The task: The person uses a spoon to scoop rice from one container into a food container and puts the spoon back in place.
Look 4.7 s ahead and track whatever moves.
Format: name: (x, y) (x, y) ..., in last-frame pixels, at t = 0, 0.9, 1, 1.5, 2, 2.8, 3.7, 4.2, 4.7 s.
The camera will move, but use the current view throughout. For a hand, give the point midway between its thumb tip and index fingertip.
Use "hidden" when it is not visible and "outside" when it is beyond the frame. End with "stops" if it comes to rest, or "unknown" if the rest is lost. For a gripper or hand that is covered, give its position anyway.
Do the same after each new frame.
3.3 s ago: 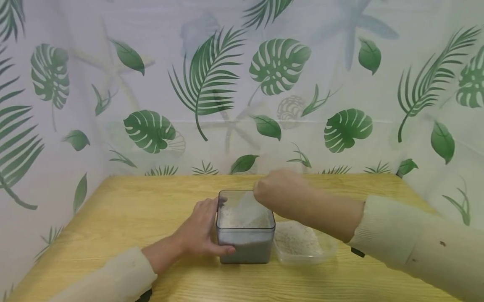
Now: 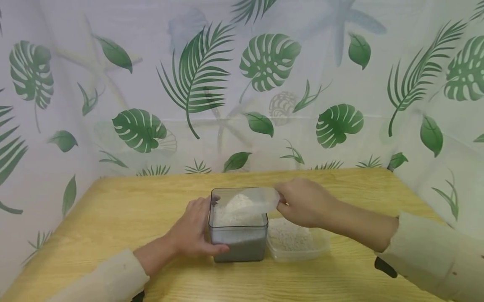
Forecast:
translucent plastic scoop: (251, 202) (289, 194) (293, 195) (306, 219) (306, 224) (314, 210) (325, 211) (325, 210) (319, 203)
right hand: (289, 199) (317, 196) (321, 198) (334, 213) (334, 213) (340, 196) (346, 219) (345, 221) (338, 210)

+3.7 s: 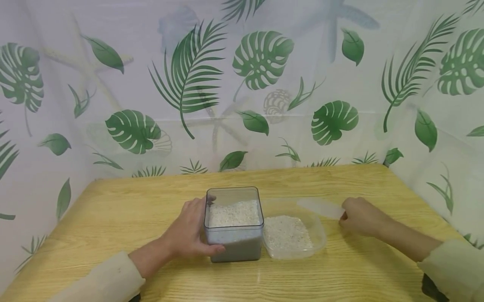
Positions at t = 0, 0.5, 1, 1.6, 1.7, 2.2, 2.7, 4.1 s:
translucent plastic scoop: (321, 208) (322, 208) (315, 201) (278, 182) (268, 177) (237, 187) (234, 194) (241, 211)
right hand: (342, 216) (341, 218) (334, 207) (297, 182) (290, 178) (261, 176) (249, 174) (253, 192)

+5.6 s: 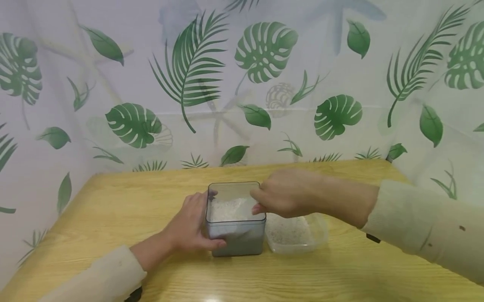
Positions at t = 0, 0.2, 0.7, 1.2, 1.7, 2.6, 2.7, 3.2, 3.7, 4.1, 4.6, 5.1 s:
translucent plastic scoop: (245, 207) (244, 208) (244, 208) (243, 208) (243, 204) (288, 190) (293, 190) (318, 201) (324, 215) stops
right hand: (269, 204) (270, 204) (275, 207) (275, 206) (278, 202) (319, 191) (326, 192) (347, 202) (351, 213) (352, 212) (354, 210) (350, 207)

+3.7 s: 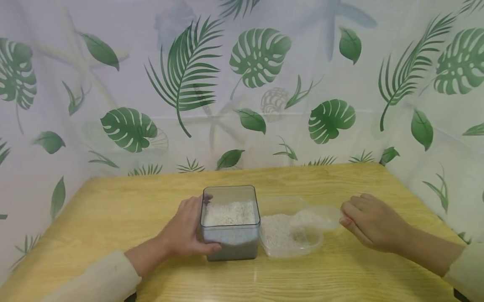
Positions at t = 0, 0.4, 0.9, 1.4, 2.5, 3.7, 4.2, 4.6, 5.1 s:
translucent plastic scoop: (318, 218) (319, 219) (321, 220) (320, 217) (280, 182) (231, 207) (227, 212) (228, 212) (232, 211)
right hand: (345, 216) (345, 215) (347, 213) (343, 209) (304, 179) (254, 198) (250, 206) (255, 207) (261, 206)

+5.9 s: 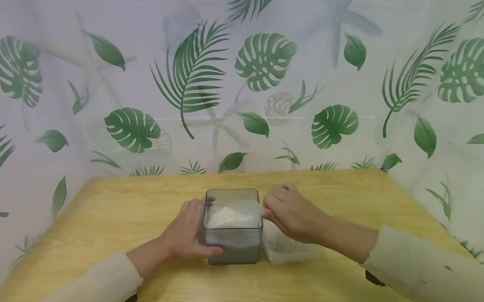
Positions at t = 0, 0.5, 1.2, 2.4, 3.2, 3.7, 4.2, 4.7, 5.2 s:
translucent plastic scoop: (238, 213) (255, 200) (313, 199) (325, 214) (325, 214) (325, 215) (325, 213) stops
right hand: (272, 210) (291, 199) (341, 203) (350, 216) stops

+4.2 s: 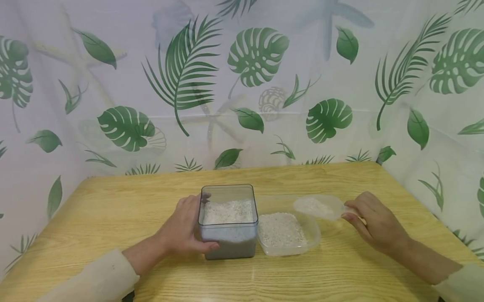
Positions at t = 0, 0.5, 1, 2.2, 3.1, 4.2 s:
translucent plastic scoop: (320, 206) (320, 206) (320, 205) (316, 209) (299, 220) (242, 201)
right hand: (343, 207) (344, 206) (344, 206) (340, 206) (322, 208) (257, 186)

